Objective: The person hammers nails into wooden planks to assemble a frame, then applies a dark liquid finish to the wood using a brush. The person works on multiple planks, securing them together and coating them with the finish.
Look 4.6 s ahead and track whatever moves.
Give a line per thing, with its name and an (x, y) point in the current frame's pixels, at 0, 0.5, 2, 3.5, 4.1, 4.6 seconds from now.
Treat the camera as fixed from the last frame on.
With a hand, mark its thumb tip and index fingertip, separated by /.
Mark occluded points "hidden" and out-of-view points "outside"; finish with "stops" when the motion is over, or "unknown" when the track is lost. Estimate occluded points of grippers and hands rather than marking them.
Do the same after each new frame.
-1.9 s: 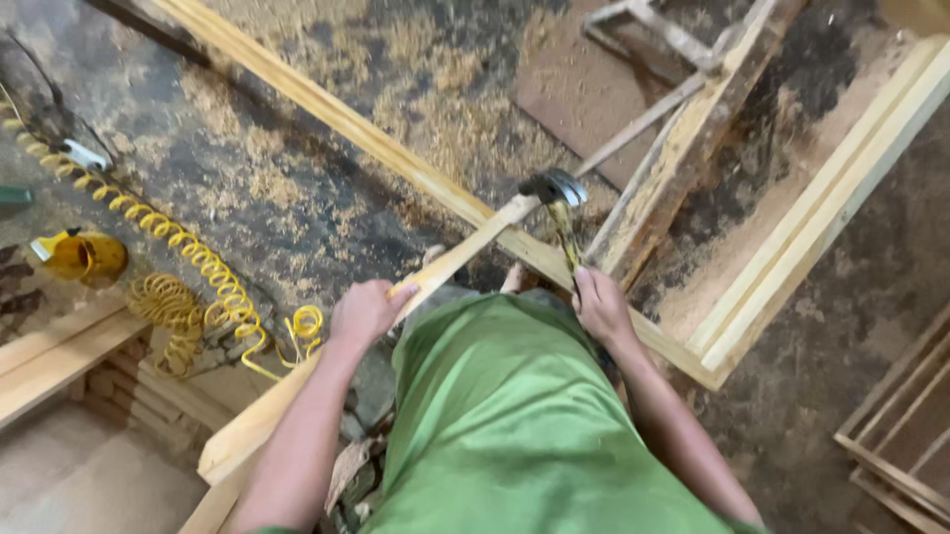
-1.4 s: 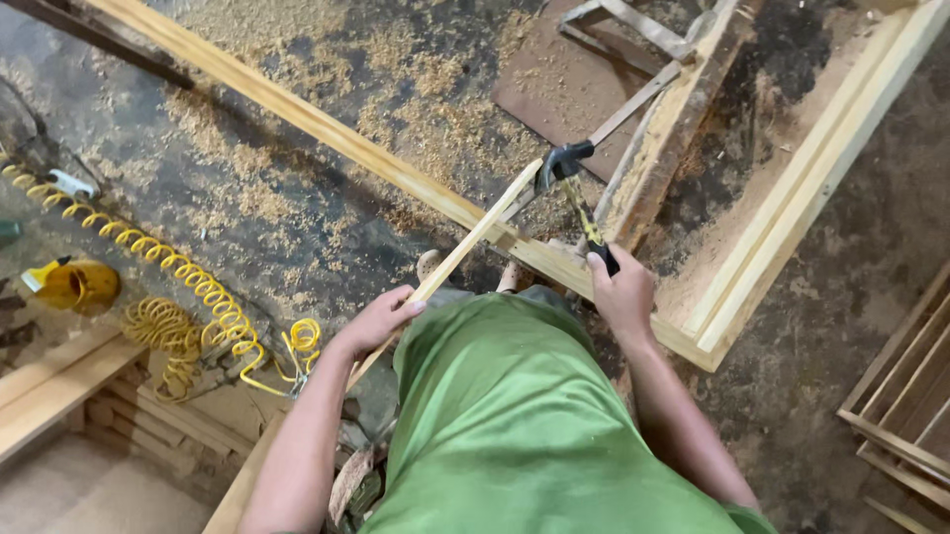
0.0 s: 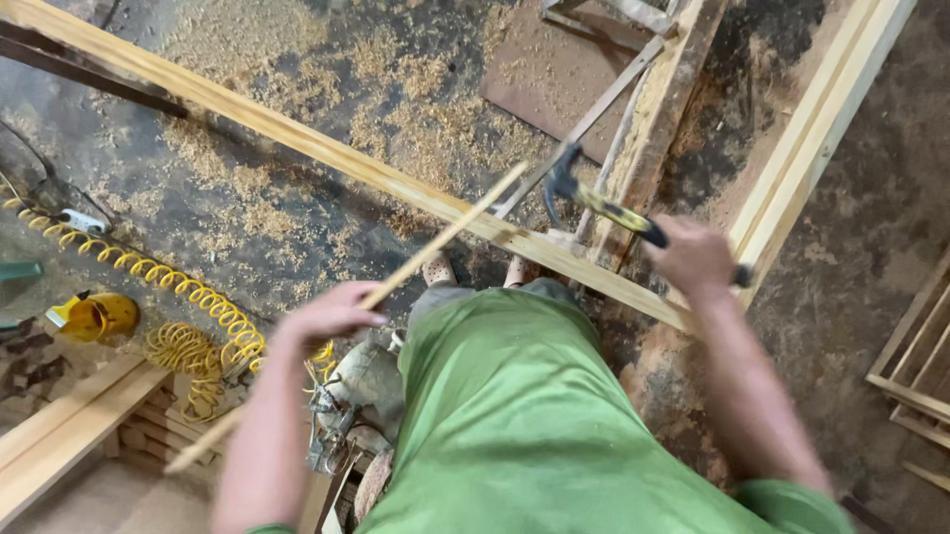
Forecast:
claw hammer with yellow and black handle: (620, 215) (575, 190) (566, 210) (606, 383) (502, 295) (304, 263)
thin tapered wooden strip: (364, 307) (278, 201) (461, 4) stops
left hand: (381, 323)/(383, 311) (202, 136)/(224, 110) (490, 147)/(460, 111) (583, 386)/(576, 377) (532, 303)/(543, 288) (327, 256)/(343, 240)
right hand: (644, 227)/(655, 236) (583, 237)/(594, 236) (573, 258)/(583, 251) (618, 436)/(617, 410) (536, 336)/(524, 316) (325, 294)/(325, 292)

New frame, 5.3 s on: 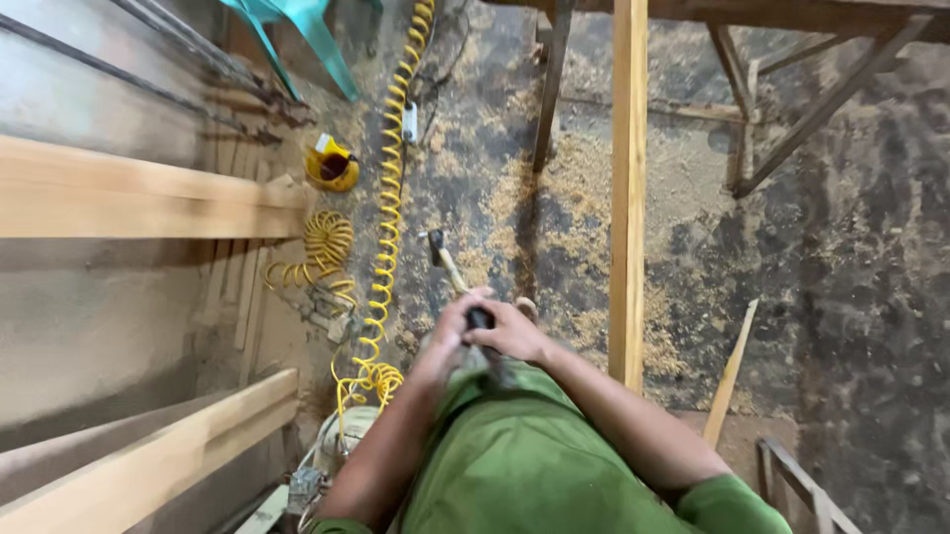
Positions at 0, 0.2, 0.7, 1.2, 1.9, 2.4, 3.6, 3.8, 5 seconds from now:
claw hammer with yellow and black handle: (462, 291) (441, 275) (386, 236) (353, 168) (348, 169) (320, 78) outside outside outside
left hand: (480, 295)/(490, 292) (448, 276)/(466, 275) (392, 243)/(413, 250) (362, 183)/(387, 187) (363, 177)/(382, 181) (357, 134)/(367, 134) (383, 49)/(393, 60) (384, 39)/(393, 46) (380, 107)/(385, 122)
right hand: (468, 339)/(463, 315) (475, 319)/(461, 307) (414, 265)/(412, 258) (358, 199)/(355, 195) (347, 187)/(341, 196) (336, 118)/(336, 123) outside (387, 6)/(392, 3) (520, 246)/(526, 245)

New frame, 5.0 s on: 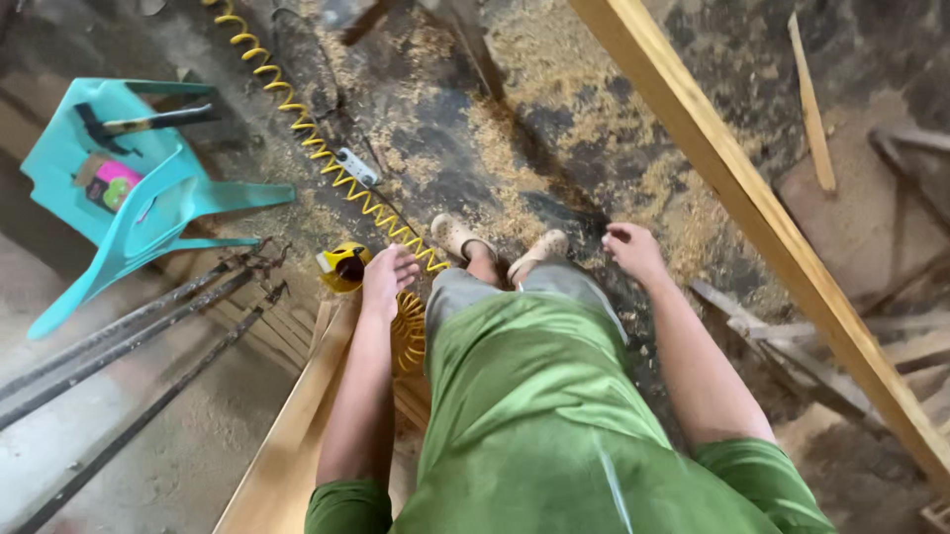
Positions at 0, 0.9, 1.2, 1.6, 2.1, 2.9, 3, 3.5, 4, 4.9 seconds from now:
yellow container of wood finish: (346, 268) (346, 268) (346, 268) (346, 268) (346, 268) (350, 261) (349, 263) (419, 313) (434, 220) (680, 273)
yellow-handled paintbrush: (337, 258) (337, 258) (337, 258) (337, 258) (337, 258) (334, 250) (325, 257) (394, 274) (532, 228) (763, 315)
left hand: (394, 248)/(405, 249) (476, 244)/(483, 246) (412, 247)/(425, 255) (386, 203)/(347, 173) (351, 264)/(358, 264) (378, 259)/(389, 253) (382, 261)/(388, 256) (438, 320)/(454, 322) (425, 253)/(418, 253) (620, 263)/(626, 227)
right hand: (607, 237)/(607, 226) (628, 230)/(621, 222) (554, 204)/(557, 212) (384, 200)/(377, 222) (311, 236)/(342, 264) (365, 238)/(372, 231) (357, 240)/(363, 238) (453, 271)/(441, 258) (583, 247)/(584, 227) (742, 312)/(735, 297)

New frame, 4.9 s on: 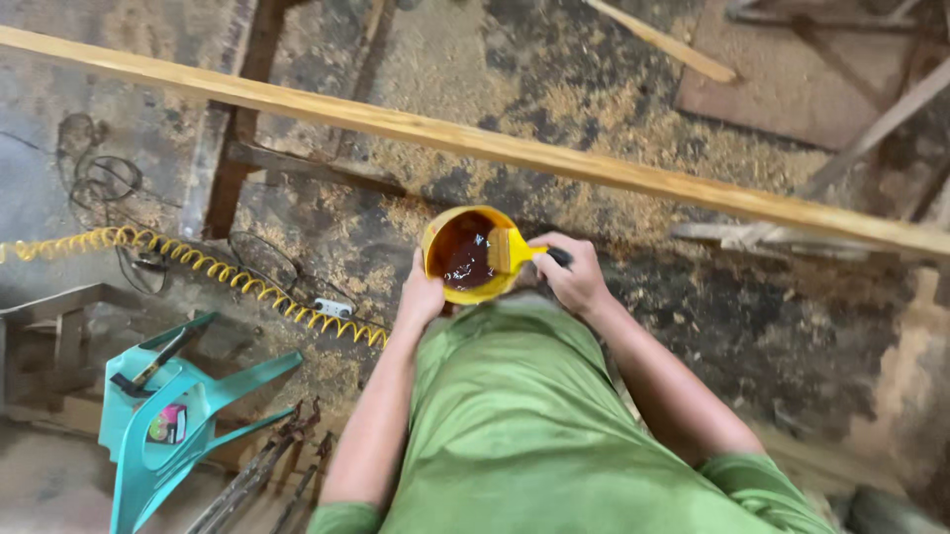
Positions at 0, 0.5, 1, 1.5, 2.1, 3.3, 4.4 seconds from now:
yellow container of wood finish: (471, 255) (525, 234) (579, 204) (664, 142) (768, 109) (643, 72) (679, 59)
yellow-handled paintbrush: (520, 251) (568, 246) (637, 250) (757, 187) (871, 176) (920, 199) outside
left hand: (437, 274)/(432, 244) (479, 243)/(482, 195) (523, 214)/(550, 164) (572, 165)/(585, 117) (668, 133)/(672, 86) (579, 107)/(581, 60) (610, 100)/(617, 51)
right hand: (539, 255)/(529, 246) (573, 249)/(576, 248) (648, 271)/(655, 269) (783, 206)/(786, 208) (912, 194)/(913, 194) outside outside

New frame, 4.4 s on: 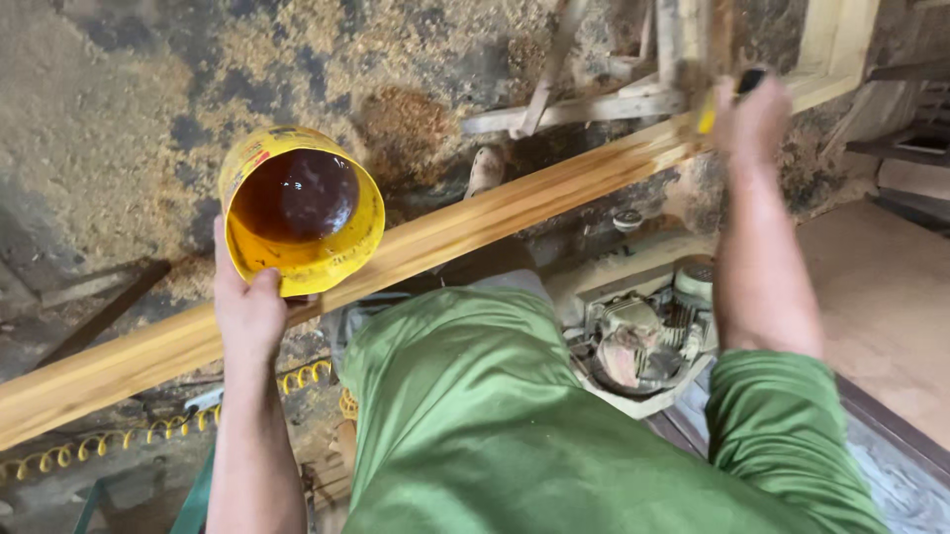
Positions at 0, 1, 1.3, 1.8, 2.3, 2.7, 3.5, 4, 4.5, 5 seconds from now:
yellow container of wood finish: (301, 211) (524, 132) (507, 133) (505, 135) (458, 143) (463, 162) (328, 281) (349, 254) (485, 161) (606, 128)
yellow-handled paintbrush: (711, 113) (600, 119) (728, 91) (623, 109) (632, 110) (627, 119) (416, 241) (677, 147) (653, 165) (749, 139)
left hand: (267, 269)/(226, 207) (518, 182)/(504, 147) (503, 186)/(487, 152) (495, 187)/(480, 153) (457, 202)/(440, 169) (458, 220)/(441, 185) (358, 351)/(345, 317) (369, 318)/(362, 290) (471, 221)/(460, 180) (582, 173)/(573, 129)
right hand: (713, 89)/(718, 95) (598, 89)/(606, 99) (732, 43)/(746, 42) (619, 75)/(629, 80) (639, 73)/(666, 52) (637, 73)/(651, 80) (416, 221)/(425, 227) (706, 130)/(710, 133) (676, 158)/(681, 160) (750, 146)/(755, 149)

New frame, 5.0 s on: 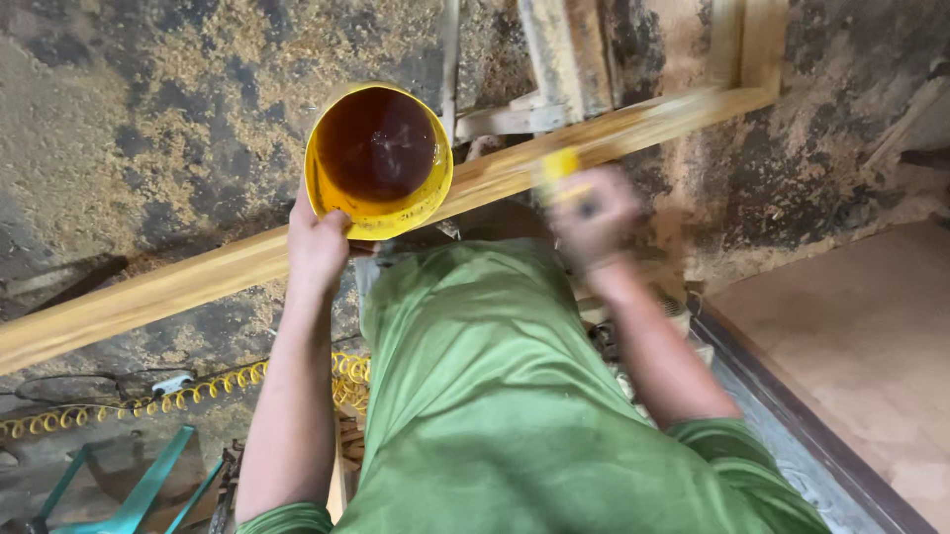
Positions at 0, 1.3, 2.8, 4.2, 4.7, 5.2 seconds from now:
yellow container of wood finish: (378, 160) (493, 129) (470, 113) (460, 123) (454, 126) (394, 135)
yellow-handled paintbrush: (563, 174) (721, 128) (740, 35) (657, 51) (709, 35) (559, 106)
left hand: (343, 212)/(335, 162) (468, 182)/(461, 139) (441, 173)/(415, 104) (429, 192)/(391, 136) (423, 192)/(385, 139) (389, 201)/(350, 146)
right hand: (566, 181)/(570, 185) (718, 156)/(724, 156) (721, 14)/(744, 15) (640, 22)/(659, 28) outside (554, 66)/(567, 59)

